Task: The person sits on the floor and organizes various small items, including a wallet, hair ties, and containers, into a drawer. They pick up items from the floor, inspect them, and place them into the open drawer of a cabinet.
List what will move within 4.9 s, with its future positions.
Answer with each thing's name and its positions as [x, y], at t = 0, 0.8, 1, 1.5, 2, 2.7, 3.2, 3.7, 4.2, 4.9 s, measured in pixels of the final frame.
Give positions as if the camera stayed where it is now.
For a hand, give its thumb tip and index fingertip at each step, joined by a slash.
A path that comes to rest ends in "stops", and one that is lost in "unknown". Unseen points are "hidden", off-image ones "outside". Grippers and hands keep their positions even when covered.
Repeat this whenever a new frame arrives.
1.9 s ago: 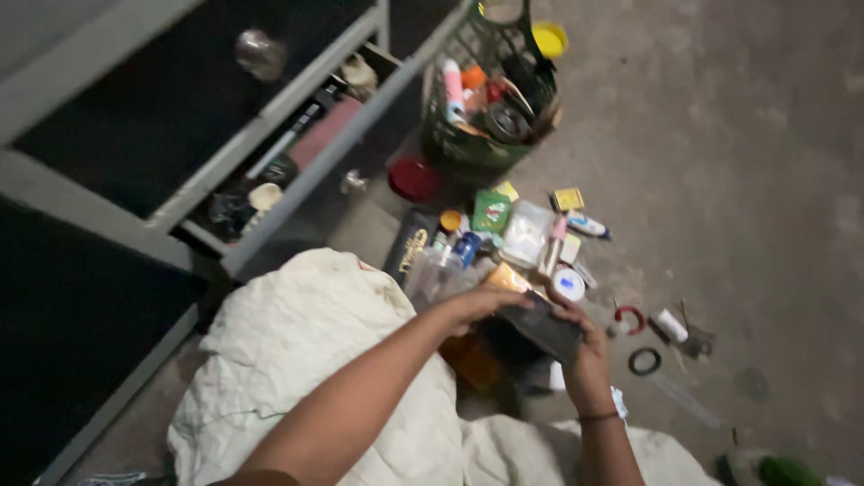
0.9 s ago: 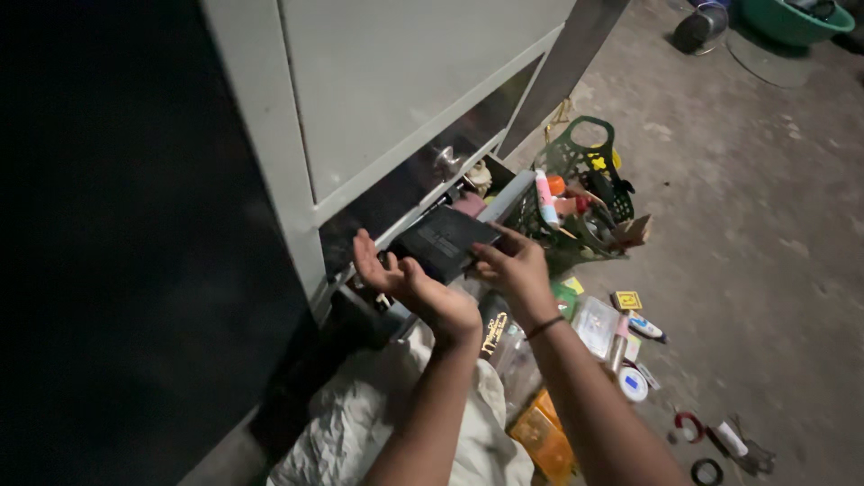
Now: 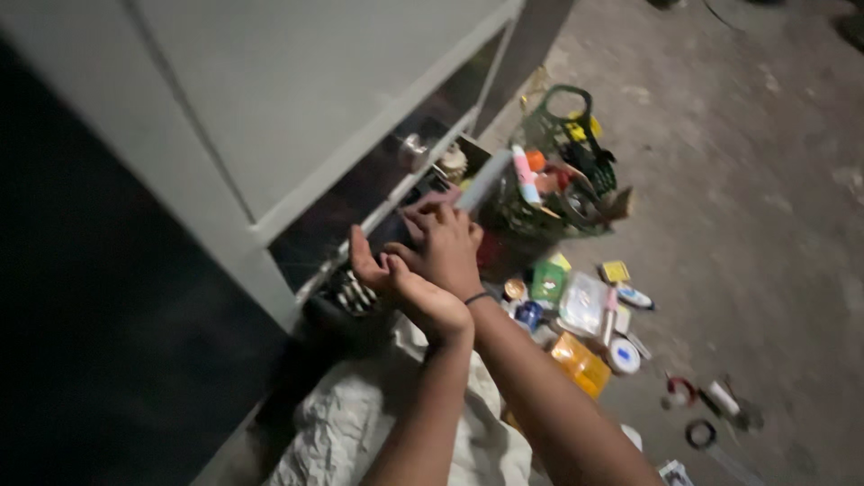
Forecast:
white thread spool: [722, 398] [722, 398] [722, 398] [725, 419] [739, 418] [654, 404] [630, 405] [639, 358] [461, 206] [431, 204]
left hand: [386, 255]/[359, 228] [586, 394]/[573, 353] [571, 376]/[558, 340] [568, 372]/[561, 345] [595, 395]/[591, 383] [592, 383]/[594, 386] [591, 389]/[594, 387] [622, 356]/[617, 348] [440, 207]/[410, 186] [399, 234]/[385, 226]
right hand: [392, 252]/[408, 215] [713, 442]/[711, 427] [700, 446]/[715, 433] [691, 432]/[721, 411] [727, 424]/[711, 398] [643, 406]/[635, 379] [628, 407]/[617, 390] [628, 373]/[628, 342] [468, 222]/[462, 197] [422, 213]/[428, 195]

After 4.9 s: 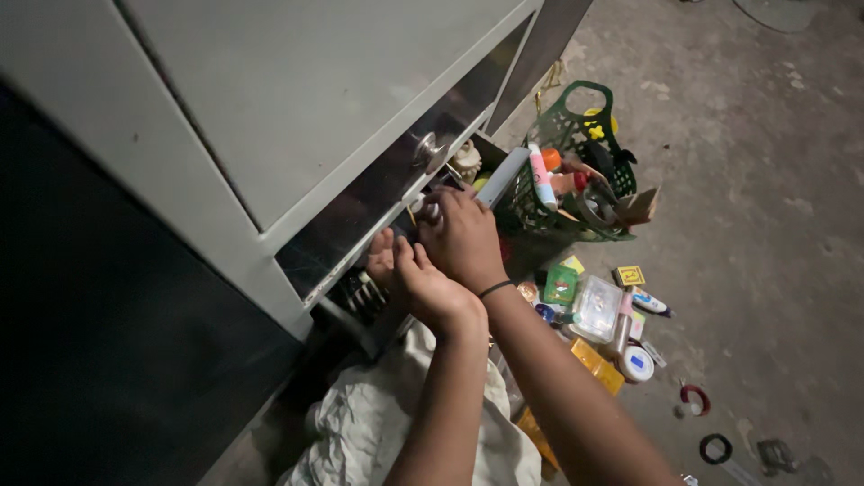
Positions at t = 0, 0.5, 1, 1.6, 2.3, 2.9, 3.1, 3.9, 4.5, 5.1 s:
dark translucent hair clip: [775, 455] [775, 455] [775, 455] [775, 455] [792, 477] [668, 410] [566, 361] [371, 290] hidden hidden
left hand: [397, 243]/[383, 233] [394, 246]/[375, 238] [514, 258]/[505, 246] [600, 375]/[596, 353] [591, 360]/[591, 343] [592, 288]/[587, 272] [555, 272]/[546, 249] [458, 239]/[452, 217] [402, 311]/[397, 281] [314, 366]/[341, 293]
right hand: [421, 220]/[428, 200] [414, 218]/[416, 209] [509, 328]/[514, 295] outside/[765, 479] [761, 477]/[764, 469] [671, 417]/[667, 400] [576, 366]/[574, 349] [461, 285]/[453, 271] [413, 302]/[399, 288] [430, 402]/[405, 412]

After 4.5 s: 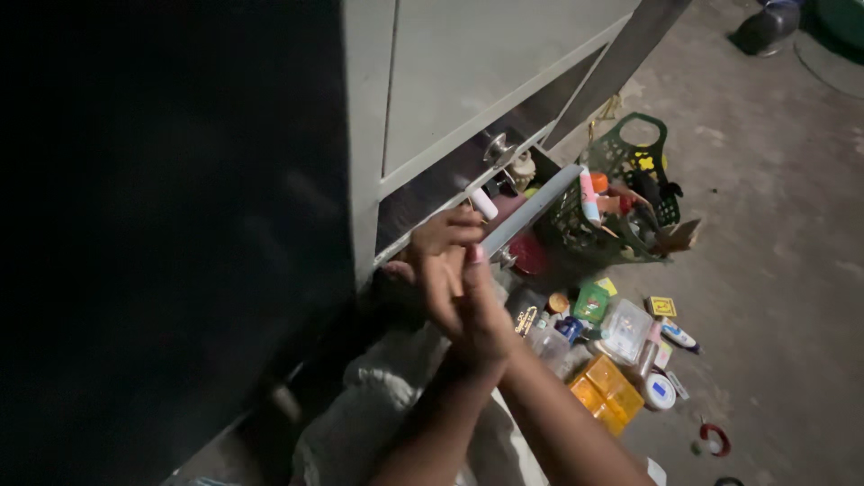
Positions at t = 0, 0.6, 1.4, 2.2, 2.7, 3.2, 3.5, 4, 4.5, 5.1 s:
left hand: [477, 248]/[475, 227] [397, 285]/[433, 226] [442, 217]/[431, 243] [400, 283]/[400, 280] [269, 392]/[290, 370] [413, 455]/[418, 412] outside [707, 389]/[680, 384] [592, 299]/[580, 327] [591, 326]/[592, 338]
right hand: [457, 278]/[446, 264] [490, 319]/[465, 330] [523, 265]/[497, 279] [456, 375]/[435, 397] outside outside outside outside/[640, 473] [634, 374]/[654, 359] [627, 372]/[658, 358]

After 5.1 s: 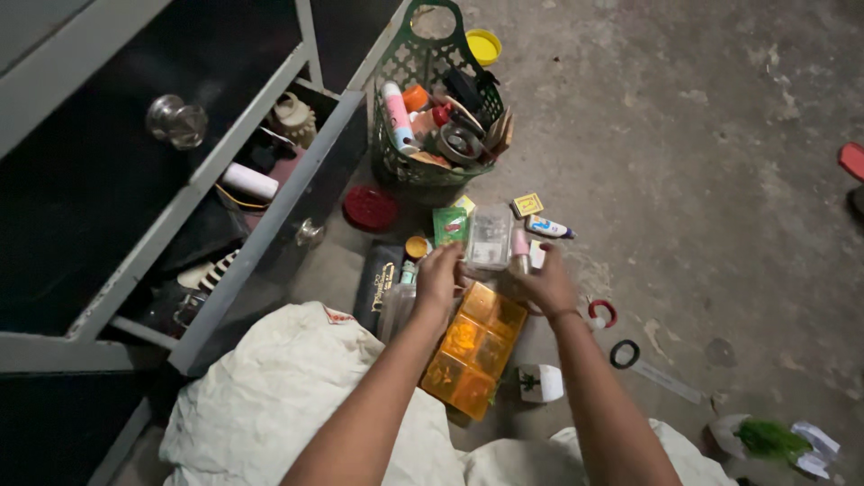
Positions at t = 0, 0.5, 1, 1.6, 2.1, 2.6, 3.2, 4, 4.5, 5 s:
clear spray bottle with pink top: [520, 257] [523, 341] [522, 334] [519, 337] [508, 332] [504, 326] [523, 330] [499, 345] [499, 354] [538, 352]
left hand: [456, 246]/[462, 257] [519, 293]/[526, 274] [504, 285]/[508, 266] [463, 247]/[468, 242] [457, 285]/[455, 288] [464, 305]/[464, 302] [464, 303]/[462, 301] [462, 290]/[461, 295] [465, 286]/[463, 293] [492, 283]/[479, 280]
right hand: [511, 273]/[539, 245] [532, 327]/[508, 323] [534, 314]/[504, 317] [502, 342]/[518, 320] [492, 341]/[504, 305] [492, 335]/[503, 297] [522, 316]/[532, 278] [485, 355]/[500, 321] [487, 365]/[499, 333] [524, 345]/[555, 305]

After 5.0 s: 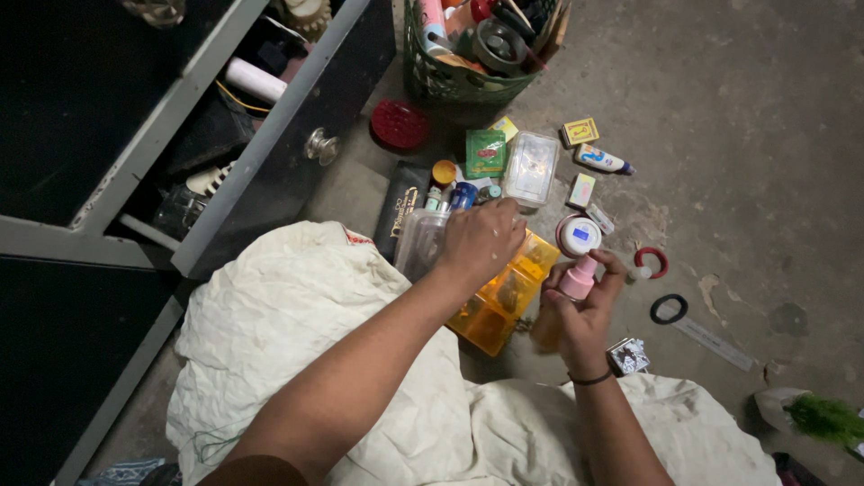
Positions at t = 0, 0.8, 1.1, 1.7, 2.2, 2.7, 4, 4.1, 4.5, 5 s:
clear spray bottle with pink top: [564, 302] [554, 300] [546, 294] [537, 287] [538, 290] [538, 300] [544, 290] [564, 277] [786, 394] outside
left hand: [522, 223]/[508, 218] [532, 228]/[519, 216] [536, 229]/[519, 220] [545, 233]/[534, 210] [552, 242]/[531, 227] [539, 256]/[540, 239] [544, 255]/[552, 231] [541, 255]/[546, 219] [553, 285]/[561, 257] [659, 367]/[657, 340]
right hand: [550, 293]/[592, 253] [537, 294]/[579, 255] [529, 293]/[560, 251] [525, 284]/[561, 236] [532, 278]/[573, 236] [543, 272]/[561, 228] [543, 273]/[569, 220] [553, 276]/[576, 234] [781, 400]/[820, 399] outside

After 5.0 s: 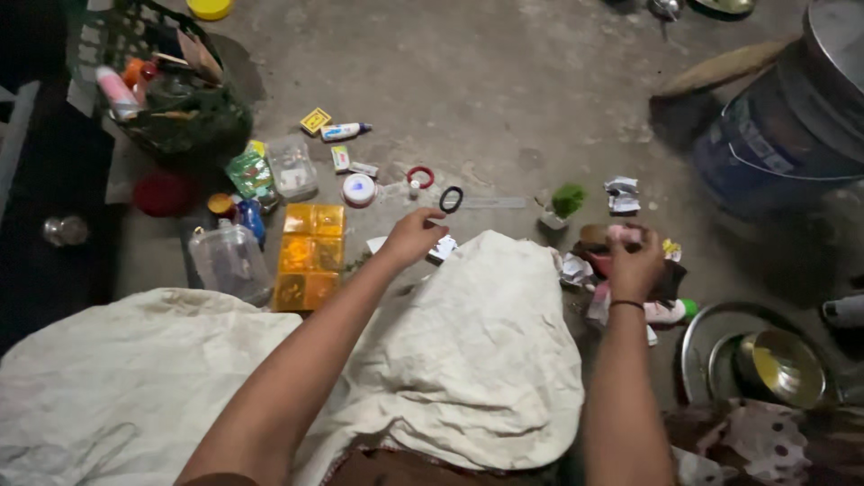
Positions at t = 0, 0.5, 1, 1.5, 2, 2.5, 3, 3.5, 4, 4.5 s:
clear spray bottle with pink top: [612, 235] [596, 239] stops
small white cream jar: [358, 188] [358, 188] [358, 188] [358, 188] [358, 188] [367, 194] [364, 185] [334, 207] [329, 213] [333, 200]
left hand: [445, 230]/[440, 216] [418, 243]/[416, 232] [301, 218]/[305, 215] [253, 195]/[254, 190] [251, 198]/[253, 193] [262, 204]/[264, 201] [281, 204]/[282, 197] [325, 215]/[305, 175] [326, 211]/[298, 188] [292, 194]/[307, 202]
right hand: [613, 233]/[630, 227] [594, 238]/[608, 222] [514, 173]/[520, 153] [424, 192]/[416, 177] [446, 195]/[447, 186] [366, 215]/[366, 198] [348, 193]/[352, 164] [348, 189]/[337, 199] [328, 198]/[320, 194] [322, 202]/[329, 174]

